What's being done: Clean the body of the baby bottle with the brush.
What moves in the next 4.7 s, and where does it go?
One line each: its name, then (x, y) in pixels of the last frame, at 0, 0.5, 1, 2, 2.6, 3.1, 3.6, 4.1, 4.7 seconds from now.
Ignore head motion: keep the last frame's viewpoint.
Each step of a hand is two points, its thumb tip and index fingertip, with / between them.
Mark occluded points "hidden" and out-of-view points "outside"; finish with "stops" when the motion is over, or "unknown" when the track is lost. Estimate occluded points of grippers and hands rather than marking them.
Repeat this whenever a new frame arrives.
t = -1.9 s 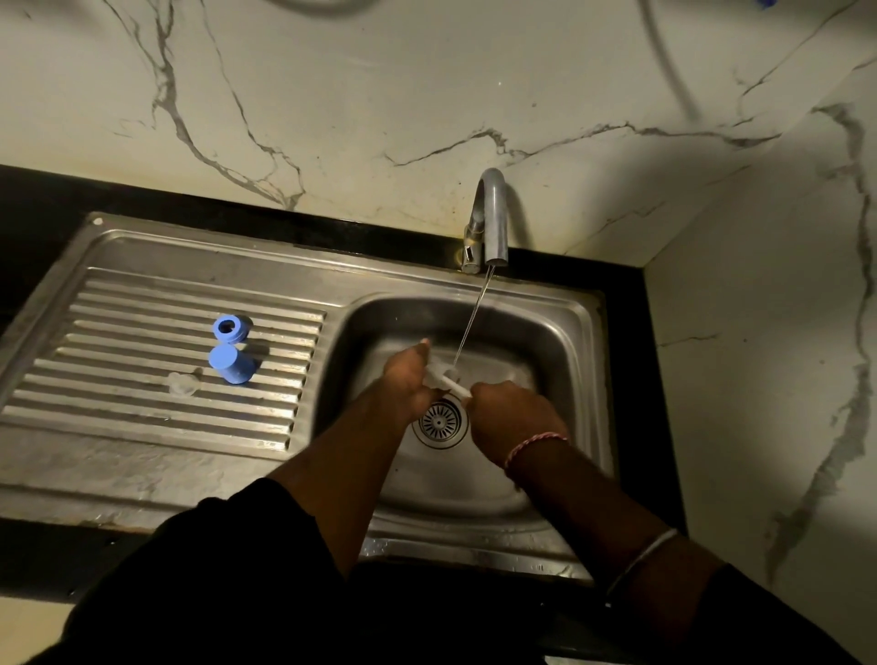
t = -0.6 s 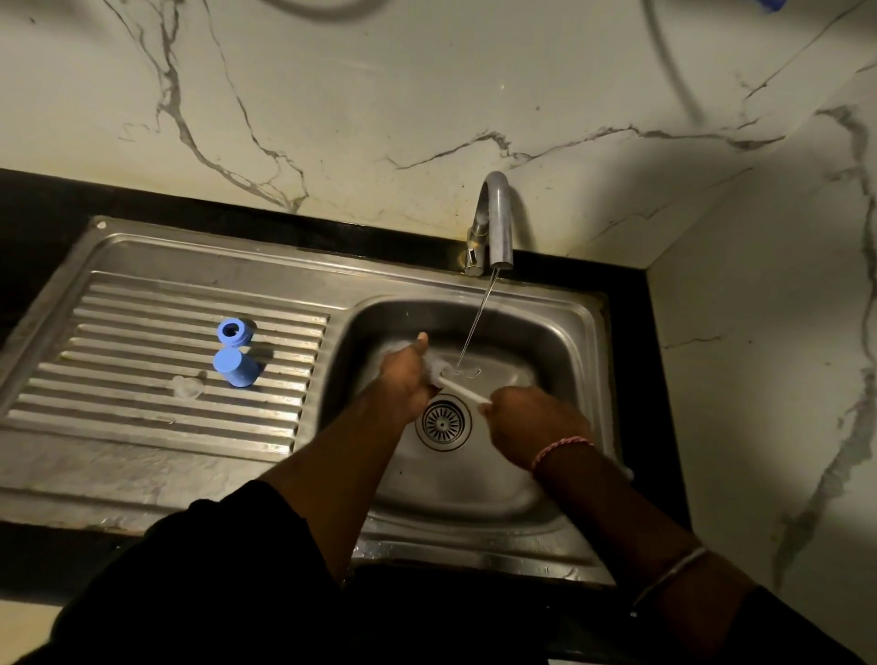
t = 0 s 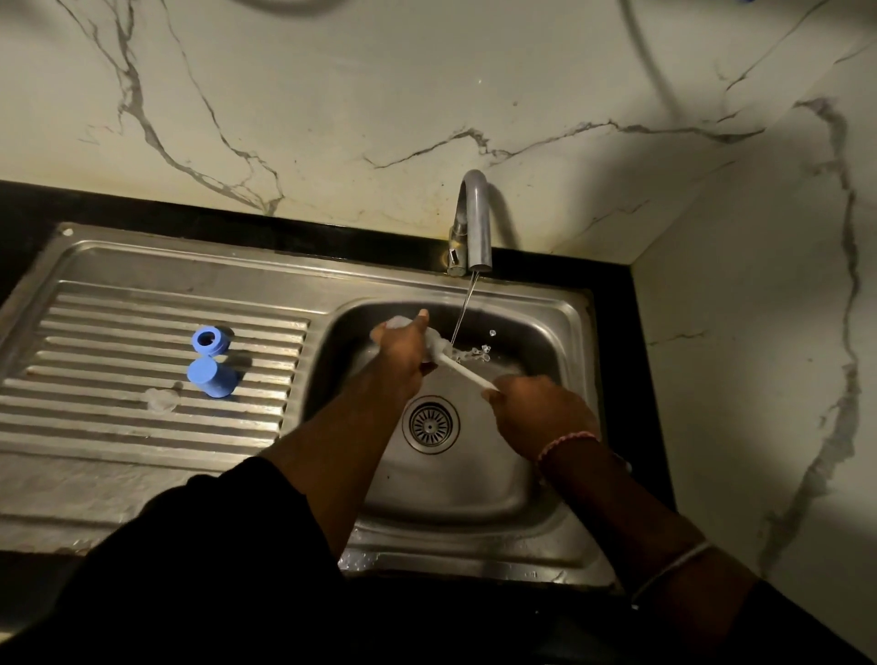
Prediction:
clear baby bottle: (414, 336) (421, 331) (446, 317) (441, 323) (461, 338) (468, 332) (437, 334) (435, 337) (457, 338)
white bottle brush: (493, 389) (510, 397) (539, 371) (509, 346) (499, 351) (507, 377) (499, 379) (515, 378) (506, 358)
left hand: (432, 317)/(411, 325) (438, 309)/(398, 319) (439, 297)/(455, 315) (434, 301)/(451, 314) (446, 313)/(458, 325) (447, 310)/(464, 328) (422, 311)/(428, 327) (428, 311)/(428, 325) (446, 305)/(455, 324)
right hand: (489, 382)/(498, 399) (503, 395)/(507, 417) (533, 363)/(541, 380) (511, 337)/(515, 344) (508, 349)/(508, 360) (498, 356)/(489, 391) (492, 378)/(503, 402) (504, 371)/(519, 386) (510, 358)/(512, 369)

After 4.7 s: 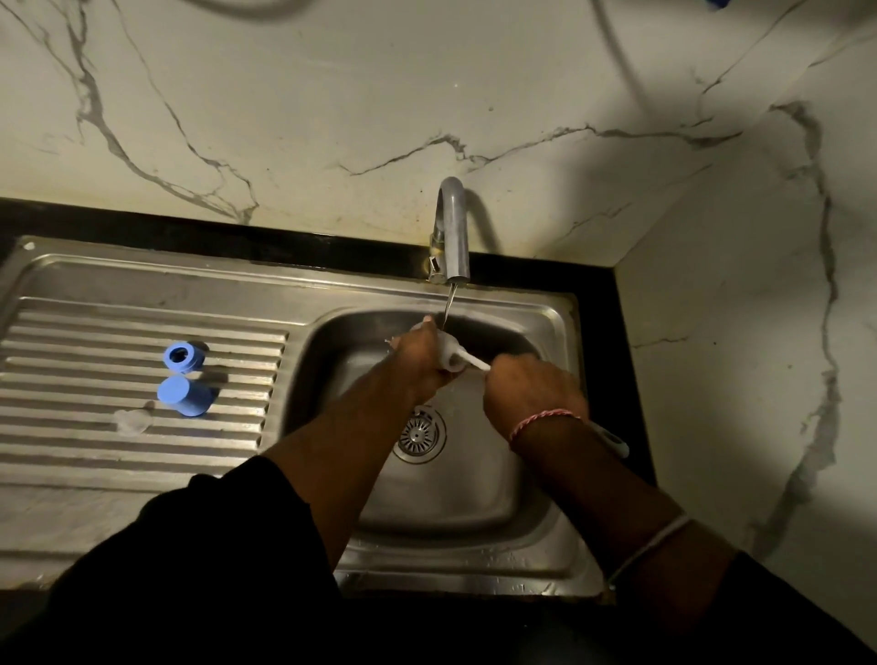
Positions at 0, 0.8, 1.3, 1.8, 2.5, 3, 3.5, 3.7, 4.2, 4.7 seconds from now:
clear baby bottle: (440, 347) (417, 345) (407, 347) (416, 355) (425, 354) (413, 351) (434, 360) (420, 356) (432, 360) (421, 358)
white bottle brush: (488, 369) (481, 394) (517, 424) (496, 430) (498, 426) (472, 408) (477, 397) (464, 413) (463, 392) (459, 410)
left hand: (427, 314)/(438, 333) (415, 318)/(421, 334) (419, 325)/(383, 334) (434, 369)/(404, 334) (436, 381)/(425, 369) (410, 382)/(402, 350) (421, 388)/(418, 348) (417, 388)/(411, 345) (424, 384)/(424, 341) (424, 379)/(409, 337)
right hand: (492, 369)/(494, 380) (472, 389)/(483, 405) (517, 425)/(518, 453) (496, 431)/(492, 455) (492, 423)/(493, 443) (466, 404)/(471, 417) (470, 403)/(472, 414) (460, 412)/(465, 423) (459, 401)/(460, 408) (451, 413)/(456, 421)

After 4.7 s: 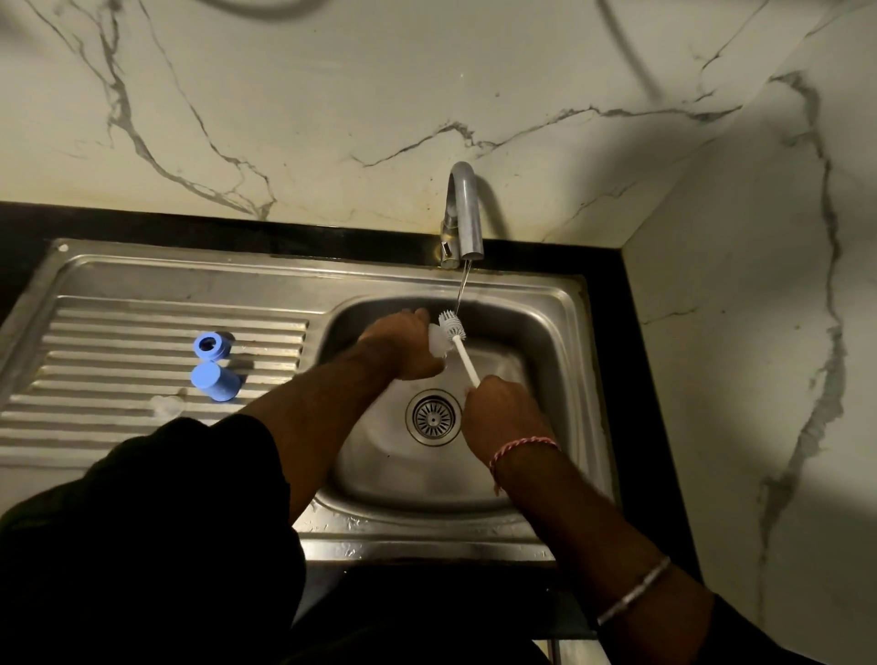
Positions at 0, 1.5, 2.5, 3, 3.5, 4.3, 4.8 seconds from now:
white bottle brush: (477, 384) (479, 378) (472, 375) (477, 372) (476, 369) (471, 365) (476, 376)
left hand: (441, 359)/(424, 320) (436, 359)/(428, 320) (432, 352)/(423, 316) (426, 356)/(428, 306) (436, 366)/(431, 323) (428, 357)/(422, 303) (441, 358)/(432, 313)

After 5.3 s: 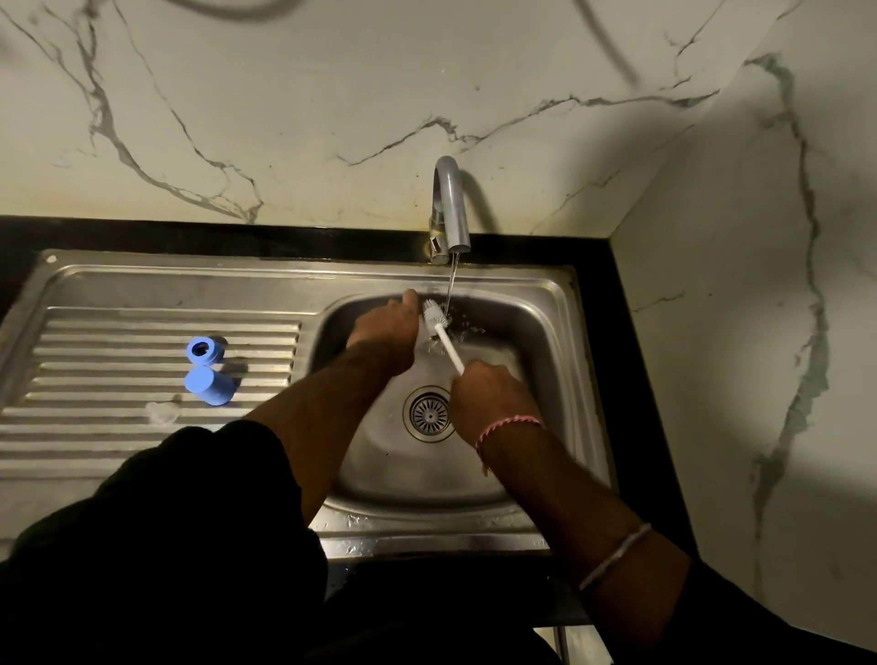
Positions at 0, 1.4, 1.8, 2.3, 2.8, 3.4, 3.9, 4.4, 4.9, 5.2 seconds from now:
clear baby bottle: (423, 332) (396, 352) (405, 318) (416, 273) (420, 279) (356, 361) (237, 387) (235, 399) (236, 397) (237, 392)
white bottle brush: (462, 372) (518, 442) (521, 454) (498, 448) (500, 449) (428, 429) (315, 444) (290, 443) stops
left hand: (405, 346)/(413, 300) (417, 348)/(398, 337) (404, 391)/(385, 401) (406, 276)/(403, 291) (408, 264)/(409, 279) (377, 388)/(345, 352) (245, 409)/(207, 382) (238, 425)/(196, 390) (240, 419)/(191, 391) (244, 418)/(189, 387)
right hand: (463, 375)/(462, 381) (512, 432)/(515, 431) (514, 443)/(521, 447) (498, 439)/(500, 452) (503, 442)/(502, 453) (434, 419)/(434, 426) (326, 424)/(344, 435) (310, 427)/(324, 434) stops

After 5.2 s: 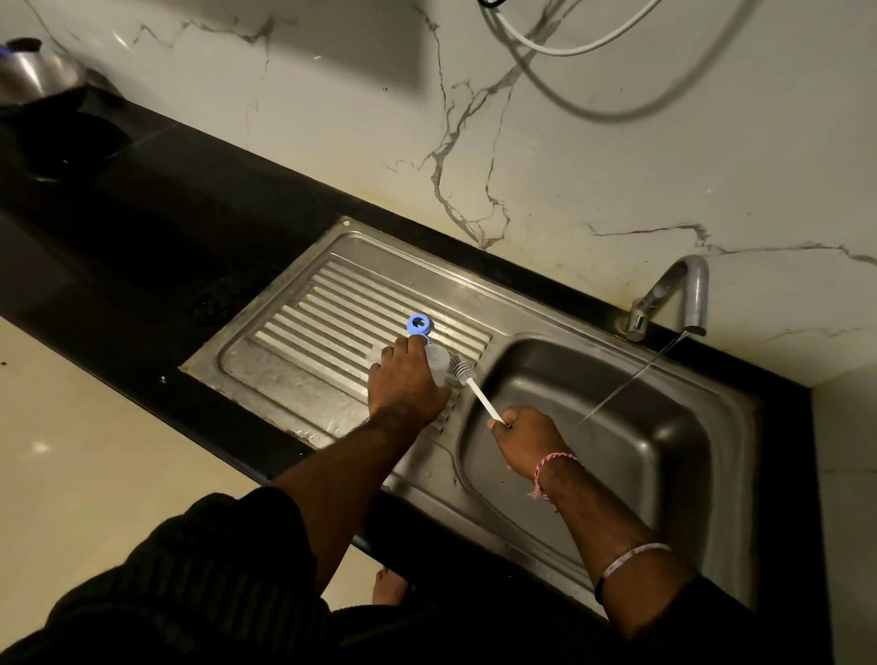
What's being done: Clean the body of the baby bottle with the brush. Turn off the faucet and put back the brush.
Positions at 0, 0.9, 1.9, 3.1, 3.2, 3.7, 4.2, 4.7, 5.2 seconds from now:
white bottle brush: (499, 420) (608, 460) outside (836, 541) stops
left hand: (446, 384)/(420, 344) (547, 408)/(537, 378) (795, 580)/(778, 553) (622, 397)/(619, 380) (617, 379)/(609, 364) (632, 323)/(619, 327) (642, 331)/(641, 314) (591, 365)/(579, 357) (496, 315)/(482, 311)
right hand: (492, 420)/(500, 432) (583, 456)/(585, 472) (826, 601)/(823, 602) (675, 406)/(678, 396) (669, 391)/(672, 378) (656, 335)/(658, 323) (655, 321)/(659, 322) (622, 370)/(615, 373) (503, 333)/(500, 328)

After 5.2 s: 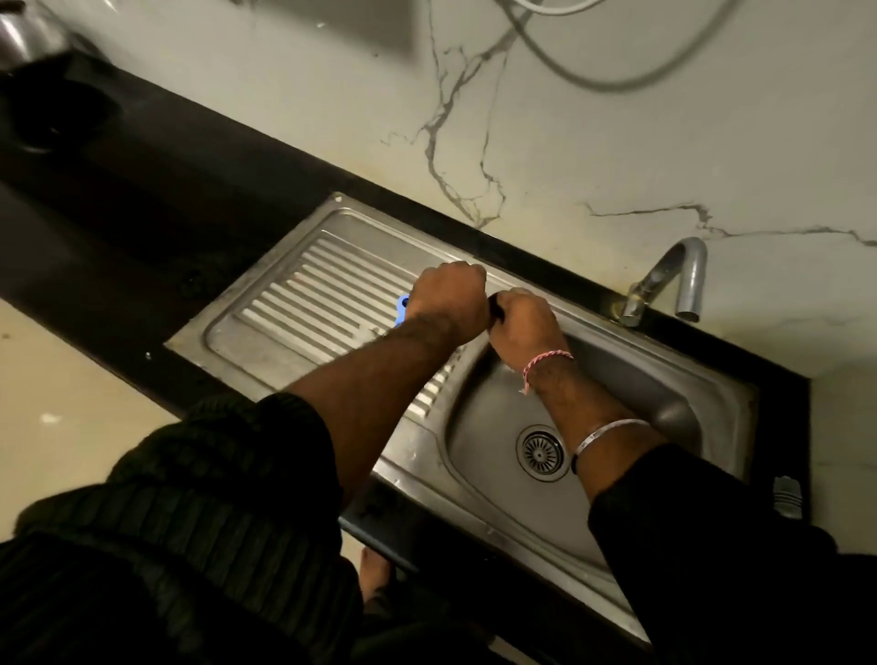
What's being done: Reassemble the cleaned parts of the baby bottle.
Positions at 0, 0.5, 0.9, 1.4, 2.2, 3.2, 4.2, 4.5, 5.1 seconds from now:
blue bottle collar ring: (404, 302) (404, 302) (408, 307) (415, 306) (552, 366) (669, 401) (598, 453) (594, 441) (593, 429)
clear silicone nipple: (366, 333) (368, 326) (370, 320) (373, 312) (513, 333) (632, 381) (554, 436) (557, 416) (569, 424)
left hand: (484, 297)/(469, 293) (375, 299)/(372, 295) (382, 320)/(365, 316) (380, 322)/(367, 319) (520, 352)/(517, 338) (632, 386)/(627, 374) (556, 447)/(553, 432) (562, 413)/(556, 424) (575, 432)/(567, 418)
right hand: (491, 315)/(489, 310) (423, 301)/(421, 299) (420, 309)/(411, 301) (426, 315)/(421, 304) (534, 377)/(553, 386) (654, 419)/(666, 398) (581, 465)/(593, 455) (580, 448)/(591, 440) (579, 441)/(594, 421)

